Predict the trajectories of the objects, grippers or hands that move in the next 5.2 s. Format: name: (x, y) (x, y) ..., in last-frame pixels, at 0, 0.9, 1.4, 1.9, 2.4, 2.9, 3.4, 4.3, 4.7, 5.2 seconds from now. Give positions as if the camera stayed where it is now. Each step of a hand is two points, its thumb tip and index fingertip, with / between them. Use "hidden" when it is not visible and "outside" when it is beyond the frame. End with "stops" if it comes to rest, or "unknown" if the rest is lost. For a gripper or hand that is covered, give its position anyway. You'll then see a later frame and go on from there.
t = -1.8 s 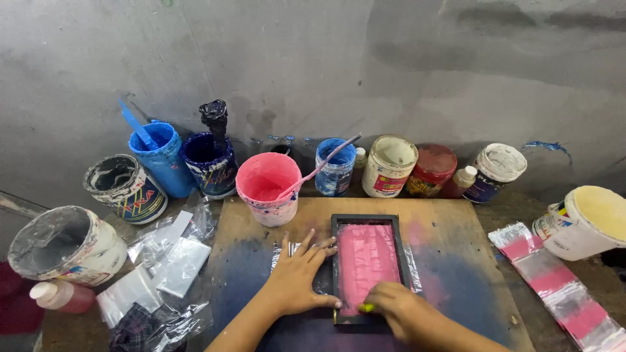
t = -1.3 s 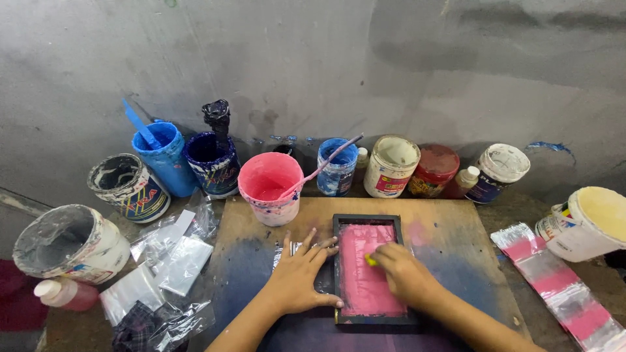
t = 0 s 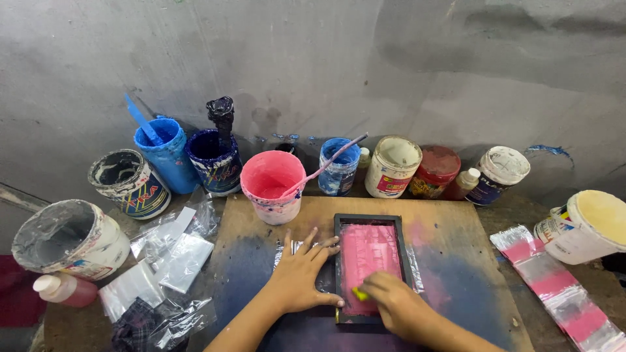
small yellow squeegee: (360, 292) (367, 273) (379, 258) (381, 271) (385, 287) (367, 267) (369, 278) (365, 312) (374, 247) (381, 305)
right hand: (378, 296)/(357, 288) (386, 282)/(367, 270) (395, 265)/(379, 257) (394, 276)/(381, 269) (394, 291)/(382, 288) (382, 272)/(367, 265) (383, 281)/(368, 278) (372, 312)/(362, 310) (386, 253)/(372, 244) (397, 305)/(379, 304)

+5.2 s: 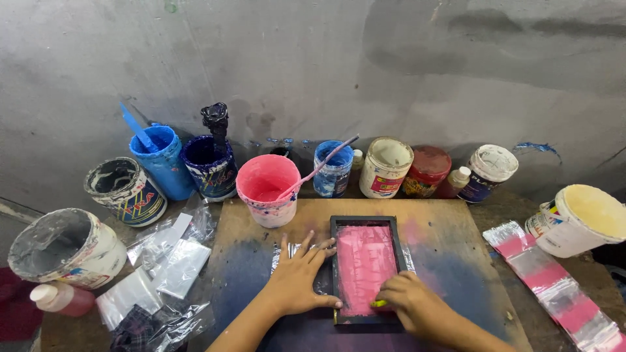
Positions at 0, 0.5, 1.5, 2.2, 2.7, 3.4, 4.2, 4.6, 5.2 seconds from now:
small yellow squeegee: (379, 303) (372, 229) (364, 249) (376, 276) (364, 222) (334, 213) stops
black screen-printing frame with pink ink: (369, 270) (369, 270) (369, 270) (369, 270) (369, 270) (368, 270) (367, 267) (365, 263) (329, 259)
left hand: (343, 307)/(335, 247) (345, 306)/(336, 247) (344, 307)/(335, 249) (344, 306)/(338, 248) (343, 305)/(336, 248) (346, 276)/(324, 282) (336, 273)/(323, 280) (332, 271)/(321, 276) (298, 261)/(285, 262)
right hand: (395, 303)/(377, 302) (378, 232)/(372, 226) (374, 253)/(363, 247) (380, 276)/(370, 265) (365, 218)/(360, 216) (406, 238)/(407, 239) (402, 245)/(402, 241) (403, 243)/(402, 240) (402, 246)/(402, 246)

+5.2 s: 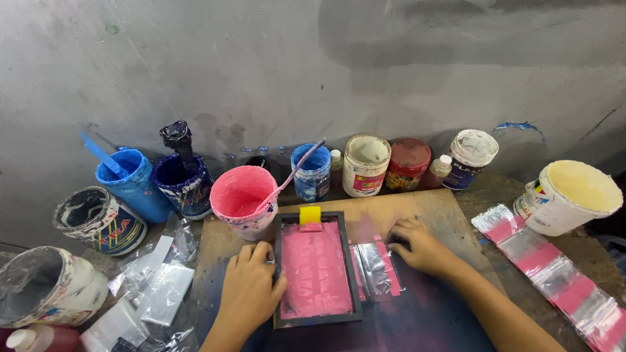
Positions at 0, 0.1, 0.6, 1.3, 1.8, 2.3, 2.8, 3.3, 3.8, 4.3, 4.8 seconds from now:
left hand: (282, 276)/(269, 278) (279, 280)/(266, 278) (282, 283)/(270, 286) (284, 284)/(271, 289) (284, 278)/(265, 288) (267, 288)/(262, 262) (266, 288)/(259, 262) (265, 288)/(259, 263) (263, 287)/(257, 262) (262, 286)/(256, 264) (278, 275)/(275, 249)
right hand: (390, 246)/(390, 245) (390, 242)/(390, 241) (381, 247)/(375, 242) (374, 281)/(354, 278) (372, 279)/(357, 279) (346, 340)/(343, 332) (350, 330)/(345, 332) (348, 337)/(343, 336) (349, 336)/(342, 334) (350, 334)/(343, 332) (352, 308)/(340, 302)

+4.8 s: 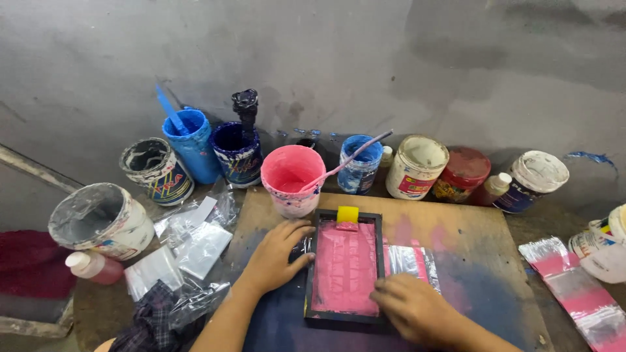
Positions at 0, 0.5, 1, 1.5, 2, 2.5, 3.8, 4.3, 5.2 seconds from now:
small yellow squeegee: (347, 217) (347, 215) (344, 237) (349, 289) (337, 224) (336, 274) (350, 298) (357, 226) (360, 306)
left hand: (313, 255)/(314, 231) (317, 279)/(318, 231) stops
right hand: (382, 305)/(371, 296) (354, 206)/(345, 199) (351, 244)/(341, 234) (355, 295)/(348, 291) (347, 228)/(334, 219) (356, 273)/(333, 275) (365, 300)/(346, 293) (362, 229)/(357, 226) (367, 309)/(357, 305)

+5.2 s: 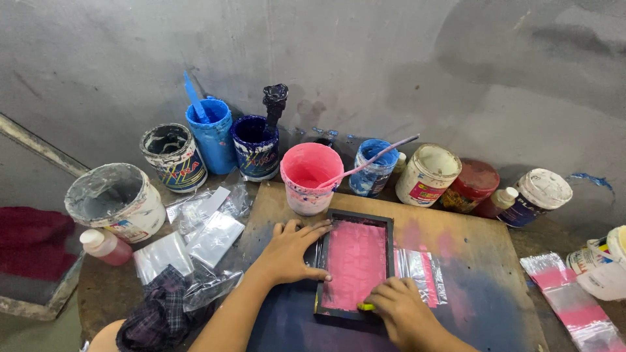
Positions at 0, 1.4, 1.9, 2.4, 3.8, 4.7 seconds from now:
small yellow squeegee: (367, 306) (361, 264) (361, 259) (345, 257) (353, 298) (359, 285)
left hand: (332, 279)/(331, 225) (332, 278)/(331, 224) (331, 280)/(332, 225) (333, 280)/(326, 231) (330, 241)/(324, 233) (329, 242)/(325, 233)
right hand: (374, 309)/(364, 304) (380, 275)/(360, 265) (381, 265)/(360, 264) (357, 261)/(344, 256) (370, 299)/(350, 297) (379, 293)/(357, 284)

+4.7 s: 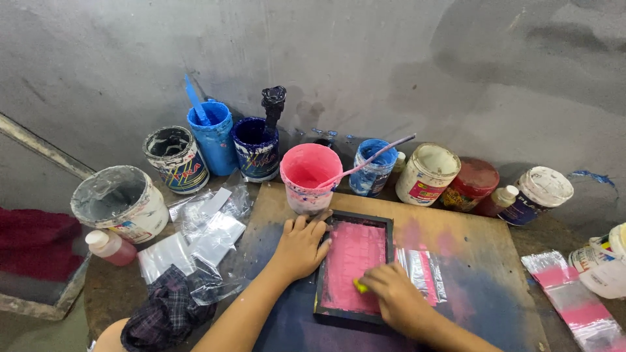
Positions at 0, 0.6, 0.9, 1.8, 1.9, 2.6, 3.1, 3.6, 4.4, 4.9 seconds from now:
small yellow squeegee: (360, 285) (353, 228) (343, 259) (350, 236) (352, 253) (369, 232) (367, 278) (374, 234) (369, 300) (348, 261)
right hand: (379, 292)/(357, 283) (360, 232)/(351, 228) (355, 260)/(340, 257) (358, 237)/(348, 237) (362, 257)/(348, 252) (379, 236)/(364, 233) (379, 280)/(363, 278) (381, 239)/(372, 235) (377, 304)/(368, 304) (353, 269)/(347, 255)

